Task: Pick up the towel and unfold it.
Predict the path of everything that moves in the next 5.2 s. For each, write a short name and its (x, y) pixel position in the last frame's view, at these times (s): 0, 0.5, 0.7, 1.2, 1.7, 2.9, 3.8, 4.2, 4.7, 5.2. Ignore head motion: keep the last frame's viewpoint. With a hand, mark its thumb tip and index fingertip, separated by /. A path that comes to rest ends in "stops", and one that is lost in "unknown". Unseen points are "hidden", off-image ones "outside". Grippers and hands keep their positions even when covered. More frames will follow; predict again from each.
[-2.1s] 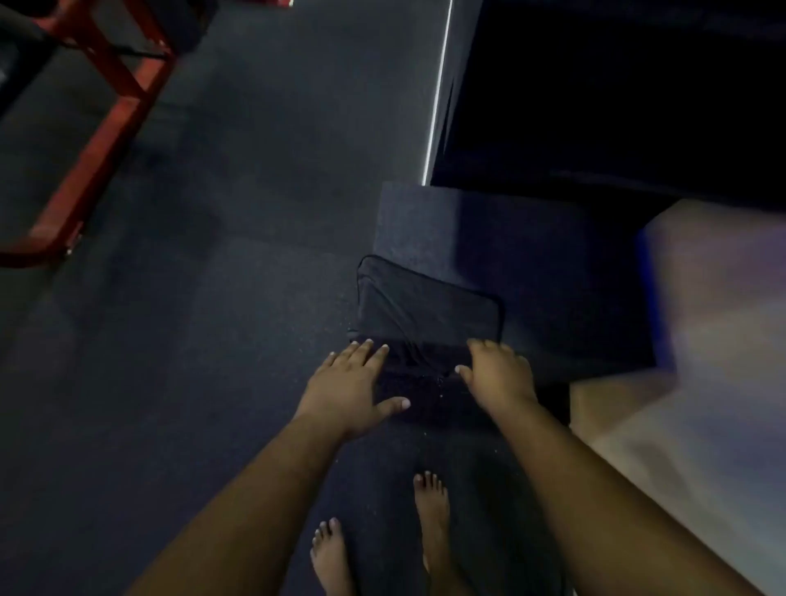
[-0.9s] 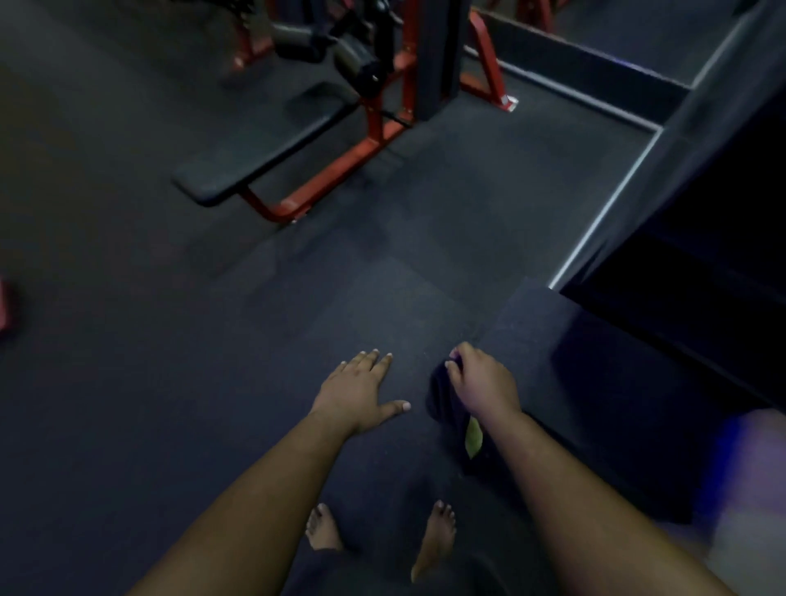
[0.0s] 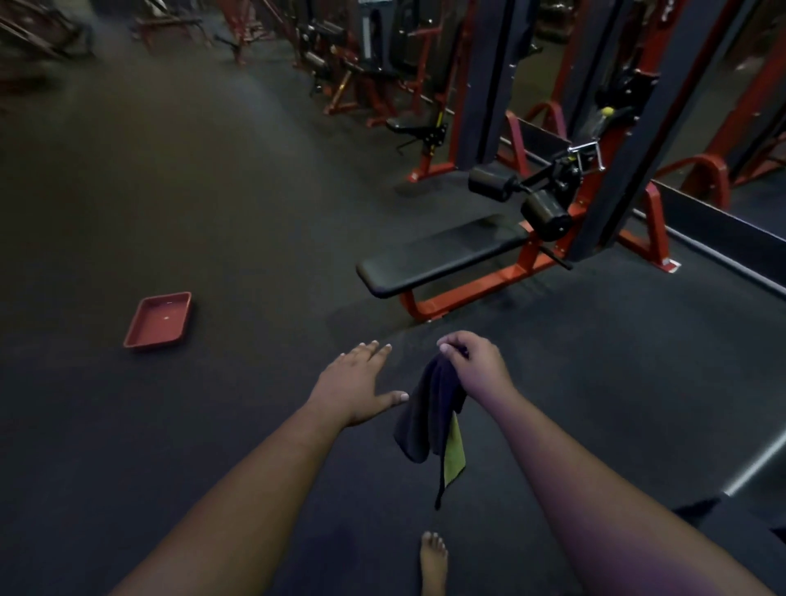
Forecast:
dark gray and green towel: (434, 418) (382, 272) (361, 234) (361, 200) (368, 196) (357, 180) (349, 170) (345, 159) (345, 137) (366, 178)
left hand: (406, 386)/(386, 335) (372, 274)/(353, 247) (369, 252)/(358, 243) (373, 232)/(366, 229) (344, 192)/(345, 192) (351, 183)/(352, 182) (329, 162)/(327, 163) (329, 146)/(326, 147) (322, 107)/(336, 122) (350, 178)/(338, 174)
right hand: (443, 345)/(438, 343) (399, 252)/(390, 236) (378, 218)/(376, 206) (370, 176)/(370, 167) (391, 194)/(397, 189) (363, 168)/(361, 163) (378, 161)/(384, 158) (379, 148)/(381, 139) (362, 150)/(362, 147) (390, 169)/(402, 170)

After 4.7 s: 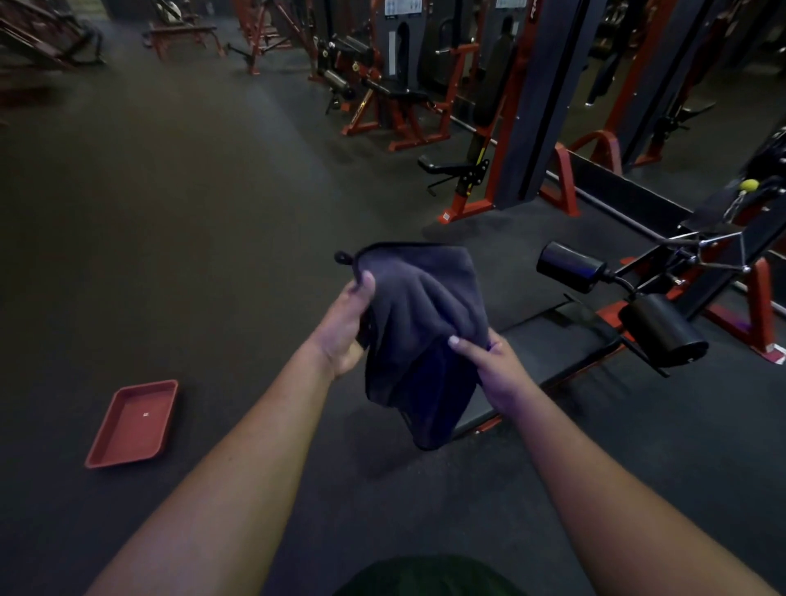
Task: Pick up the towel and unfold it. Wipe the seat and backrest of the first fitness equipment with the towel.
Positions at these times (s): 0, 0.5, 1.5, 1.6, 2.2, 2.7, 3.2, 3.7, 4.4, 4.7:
dark gray and green towel: (421, 332) (447, 382) (458, 392) (463, 383) (449, 406) (457, 396) (461, 392) (445, 397) (453, 390) (454, 378)
left hand: (378, 275)/(398, 284) (417, 371)/(393, 351) (424, 374)/(424, 368) (423, 375)/(424, 369) (421, 387)/(418, 371) (420, 387)/(417, 372) (420, 387)/(417, 371) (410, 409)/(398, 395) (415, 406)/(407, 386) (425, 397)/(417, 377)
right hand: (449, 345)/(446, 329) (486, 350)/(502, 343) (474, 389)/(478, 384) (472, 388)/(478, 383) (427, 397)/(451, 390) (439, 385)/(453, 374) (439, 390)/(452, 376) (421, 402)/(424, 383) (431, 391)/(437, 373) (433, 382)/(438, 364)

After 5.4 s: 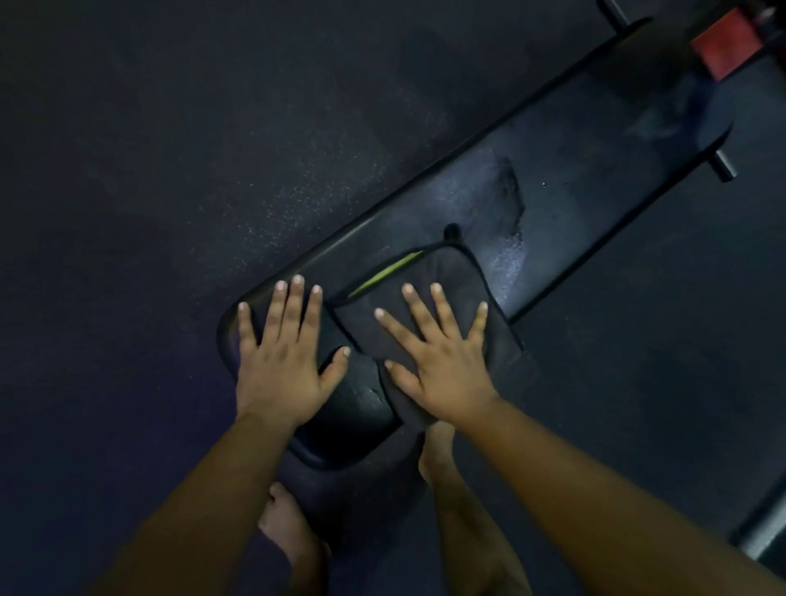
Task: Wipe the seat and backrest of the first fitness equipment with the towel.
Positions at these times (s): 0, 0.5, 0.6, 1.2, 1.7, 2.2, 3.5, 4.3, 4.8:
dark gray and green towel: (430, 326) (499, 275) (513, 250) (529, 163) (572, 158) (662, 151) (695, 79) (612, 183) outside
left hand: (342, 347)/(307, 290) (413, 288)/(386, 233) (430, 271)/(405, 217) (467, 244)/(438, 188) (469, 244)/(439, 188) (538, 190)/(517, 140) (581, 149)/(565, 95) (538, 209)/(503, 163) (719, 193)/(663, 116)
right hand: (388, 367)/(384, 312) (463, 294)/(470, 246) (472, 277)/(473, 224) (481, 197)/(476, 146) (519, 186)/(535, 139) (616, 155)/(646, 125) (661, 42)/(676, 24) (567, 208)/(565, 159) outside

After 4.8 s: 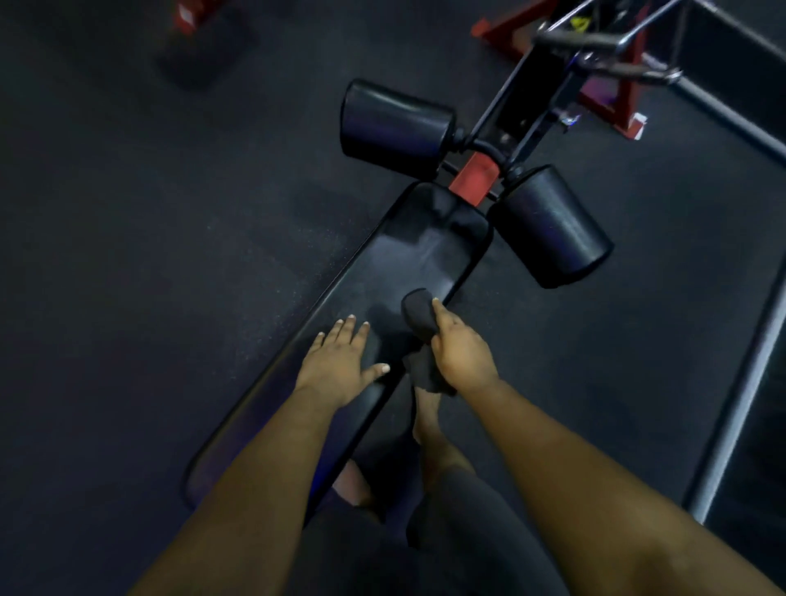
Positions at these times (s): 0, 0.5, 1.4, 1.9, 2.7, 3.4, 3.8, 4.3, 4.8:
dark gray and green towel: (424, 338) (554, 275) (568, 190) (577, 204) (583, 207) (602, 220) (578, 204) (596, 233) (478, 93)
left hand: (386, 362)/(364, 317) (481, 316)/(465, 261) (522, 192)/(523, 167) (532, 176)/(525, 166) (528, 192)/(524, 168) (523, 195)/(521, 168) (539, 180)/(526, 165) (527, 187)/(520, 159) (419, 133)/(381, 122)
right hand: (439, 333)/(438, 296) (579, 282)/(583, 238) (550, 165)/(559, 155) (557, 170)/(560, 158) (565, 221)/(572, 195) (573, 238)/(577, 206) (549, 182)/(553, 155) (590, 216)/(591, 197) (470, 102)/(466, 60)

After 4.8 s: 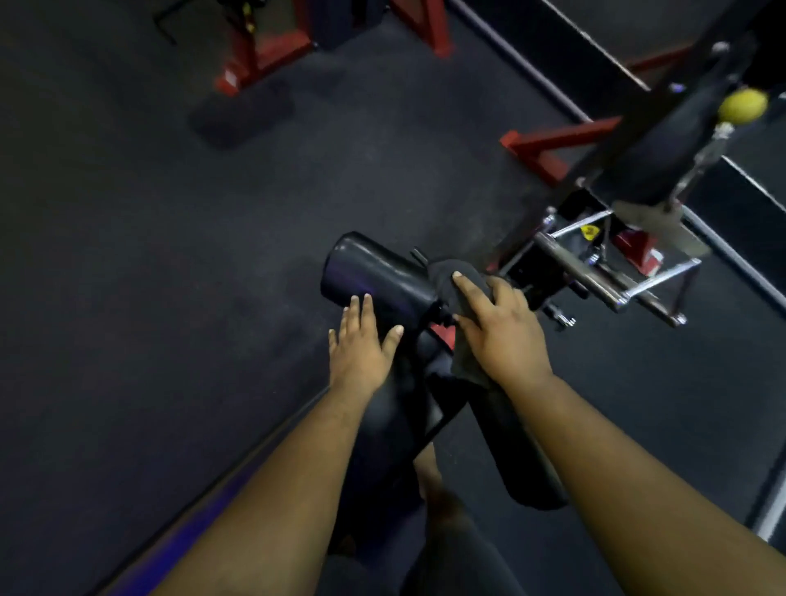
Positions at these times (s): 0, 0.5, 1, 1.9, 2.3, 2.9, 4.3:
dark gray and green towel: (467, 313) (388, 269) (416, 288) (382, 276) (413, 280) (380, 271) (361, 444)
left hand: (398, 326)/(363, 296) (374, 307)/(340, 276) (375, 297)/(340, 272) (372, 321)/(329, 288) (375, 316)/(342, 307) (382, 311)/(341, 298) (332, 554)/(267, 486)
right hand: (457, 319)/(461, 276) (367, 270)/(366, 235) (418, 288)/(407, 261) (354, 280)/(344, 242) (403, 279)/(389, 249) (349, 263)/(335, 238) (391, 460)/(372, 425)

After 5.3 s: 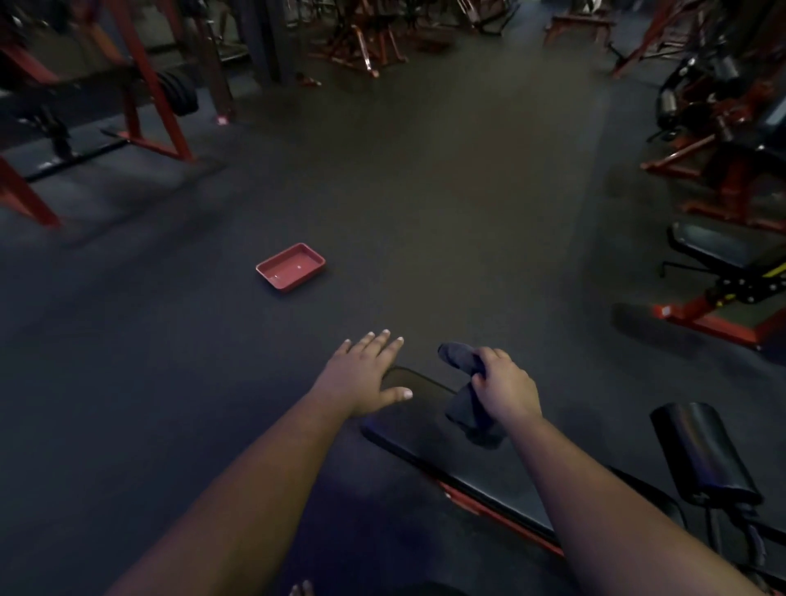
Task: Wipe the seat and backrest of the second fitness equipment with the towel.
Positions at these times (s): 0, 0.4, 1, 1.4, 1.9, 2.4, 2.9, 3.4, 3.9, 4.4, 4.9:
dark gray and green towel: (472, 396) (384, 343) (394, 258) (431, 220) (482, 187) (551, 169) (598, 152) (656, 163) (710, 189) (714, 240) (746, 259)
left hand: (406, 388)/(396, 333) (324, 330)/(328, 283) (354, 229)/(359, 201) (399, 193)/(410, 172) (461, 157)/(478, 145) (537, 141)/(554, 131) (591, 127)/(612, 122) (653, 141)/(673, 140) (703, 174)/(716, 179) (711, 227)/(723, 231) (709, 238)/(720, 239)
right hand: (474, 371)/(470, 355) (394, 316)/(396, 303) (409, 240)/(409, 234) (445, 206)/(449, 200) (497, 178)/(503, 175) (566, 161)/(572, 159) (613, 146)/(622, 145) (669, 161)/(678, 162) (716, 190)/(728, 193) (707, 235)/(721, 244) (748, 255)/(763, 263)

